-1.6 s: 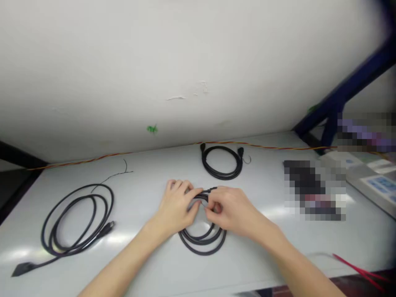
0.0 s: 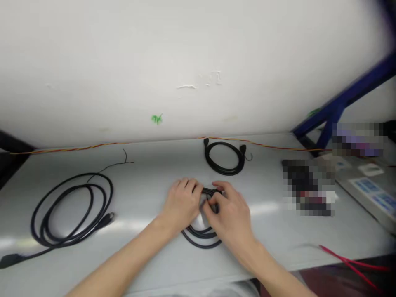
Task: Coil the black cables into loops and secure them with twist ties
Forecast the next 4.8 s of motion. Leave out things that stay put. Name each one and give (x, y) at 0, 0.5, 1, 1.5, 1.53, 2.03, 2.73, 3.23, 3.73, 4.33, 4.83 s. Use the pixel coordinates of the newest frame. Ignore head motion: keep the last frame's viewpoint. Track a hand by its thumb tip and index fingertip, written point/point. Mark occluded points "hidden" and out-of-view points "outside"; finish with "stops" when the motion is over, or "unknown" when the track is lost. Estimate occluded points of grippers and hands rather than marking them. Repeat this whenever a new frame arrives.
short black twist tie: (207, 198) (208, 193) (208, 190) (207, 190) (207, 190) (206, 191) (207, 192) (206, 195) stops
left hand: (196, 193)/(200, 192) (201, 196)/(208, 190) (199, 195)/(206, 190) (201, 195)/(206, 191) (201, 195)/(206, 190) (203, 194)/(205, 191) (203, 195)/(208, 193) (200, 201)/(208, 197) (200, 202)/(209, 198) (204, 200)/(207, 197) (204, 198)/(208, 197)
right hand: (211, 201)/(212, 207) (211, 201)/(209, 202) (213, 192)/(211, 195) (210, 191)/(210, 167) (210, 191)/(209, 167) (210, 190)/(205, 164) (210, 198)/(207, 188) (207, 202)/(206, 194) (210, 194)/(209, 197) (210, 192)/(210, 196) (213, 198)/(211, 205)

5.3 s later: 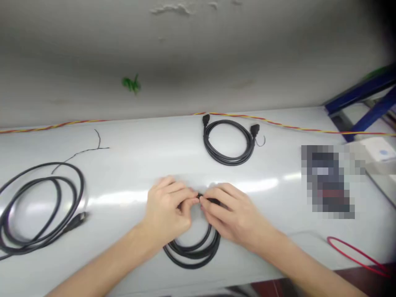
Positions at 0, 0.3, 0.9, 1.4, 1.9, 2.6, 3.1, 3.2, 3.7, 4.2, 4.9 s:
left hand: (193, 194)/(199, 199) (190, 194)/(193, 202) (194, 191)/(199, 196) (179, 208)/(185, 198) (178, 205)/(182, 201) (176, 204)/(181, 200) (178, 204)/(181, 200) (179, 204)/(181, 200) (178, 203)/(180, 200) (177, 199)/(183, 199) (170, 197)/(173, 201)
right hand: (208, 207)/(202, 210) (206, 219)/(198, 209) (205, 218)/(203, 214) (202, 205)/(202, 198) (182, 204)/(186, 196) (186, 198)/(188, 199) (186, 199)/(189, 199) (185, 201)/(186, 200) (190, 197)/(185, 197) (195, 196)/(184, 194) (188, 200)/(186, 196)

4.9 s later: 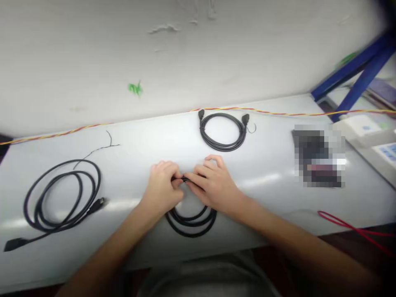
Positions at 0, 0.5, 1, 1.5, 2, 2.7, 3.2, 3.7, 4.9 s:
black cable: (191, 207) (190, 206) (189, 203) (187, 202) (196, 173) (216, 129) (219, 133) stops
black cable: (62, 197) (62, 197) (62, 197) (62, 197) (62, 197) (62, 197) (62, 197) (62, 197) (129, 204)
bunch of thin black twist ties: (97, 149) (97, 149) (97, 149) (97, 149) (97, 149) (97, 149) (97, 149) (138, 158) (198, 157)
left hand: (174, 182)/(177, 184) (175, 180)/(178, 183) (179, 181)/(182, 175) (179, 181)/(184, 175) (187, 155)/(193, 147) (213, 112)/(215, 108) (129, 136)/(128, 129) (157, 178)/(163, 168) (154, 223)/(155, 210)
right hand: (189, 182)/(188, 180) (192, 179)/(191, 184) (191, 182)/(191, 186) (196, 180)/(191, 160) (219, 179)/(215, 164) (238, 127)/(236, 123) (251, 130)/(249, 121) (206, 161)/(198, 154) (209, 165)/(204, 161)

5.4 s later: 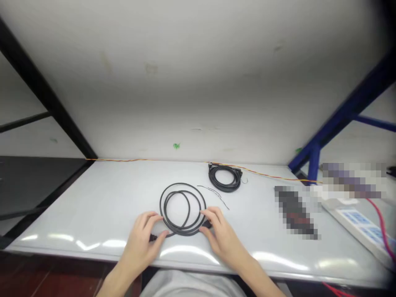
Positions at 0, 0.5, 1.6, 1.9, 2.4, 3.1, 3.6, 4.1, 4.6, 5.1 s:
black cable: (183, 210) (182, 209) (151, 208) (155, 213) (164, 215) (170, 215) (175, 219) (177, 215) (174, 225) (176, 219)
left hand: (165, 231)/(165, 222) (159, 237)/(161, 240) (169, 214)/(168, 214) (164, 231)/(173, 216) (183, 226)/(182, 217) (192, 245)/(178, 243) (164, 209)/(165, 201) (165, 203)/(167, 197) (157, 215)/(157, 210) (162, 233)/(161, 222)
right hand: (206, 228)/(200, 213) (209, 215)/(207, 208) (185, 216)/(182, 214) (181, 196)/(176, 196) (177, 202)/(176, 199) (186, 196)/(183, 202) (189, 198)/(188, 198) (180, 193)/(177, 190) (191, 205)/(191, 201) (189, 208)/(191, 203)

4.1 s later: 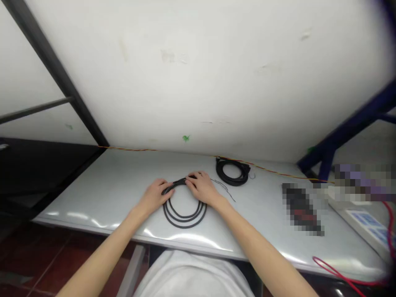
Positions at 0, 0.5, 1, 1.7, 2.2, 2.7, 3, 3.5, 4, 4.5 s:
black cable: (184, 202) (182, 211) (184, 205) (183, 203) (179, 197) (177, 198) (180, 199) (178, 199) (178, 201) (181, 201)
left hand: (173, 190)/(175, 185) (165, 201)/(166, 197) (171, 217)/(170, 207) (168, 220)/(176, 208) (198, 213)/(199, 209) (185, 214)/(189, 211) (186, 214)/(187, 216) (187, 213)/(189, 216) (165, 215)/(166, 209) (151, 212)/(157, 219)
right hand: (187, 182)/(185, 180) (197, 194)/(198, 191) (196, 197)/(198, 193) (185, 183)/(179, 183) (201, 196)/(198, 195) (196, 218)/(193, 215) (216, 217)/(211, 215) (212, 197)/(204, 192) (176, 215)/(178, 215) (180, 220)/(182, 220)

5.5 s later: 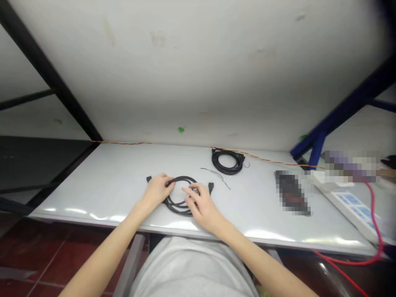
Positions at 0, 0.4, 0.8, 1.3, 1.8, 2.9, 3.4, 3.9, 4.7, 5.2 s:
black cable: (182, 196) (184, 195) (185, 196) (182, 196) (182, 202) (183, 193) (182, 188) (183, 187) (185, 189) (192, 194)
left hand: (175, 183)/(176, 180) (175, 182)/(176, 181) (187, 219)/(191, 204) (187, 211)/(191, 210) (180, 209)/(170, 215) (166, 199)/(169, 203) (174, 209)/(170, 200) (166, 211)/(168, 180) (181, 195)/(181, 184) (170, 203)/(171, 188)
right hand: (187, 200)/(183, 189) (191, 182)/(185, 180) (191, 181)/(184, 181) (193, 214)/(189, 210) (188, 224)/(194, 219) (198, 208)/(198, 209) (202, 203)/(190, 195) (205, 209)/(198, 189) (205, 210)/(200, 210) (228, 210)/(217, 210)

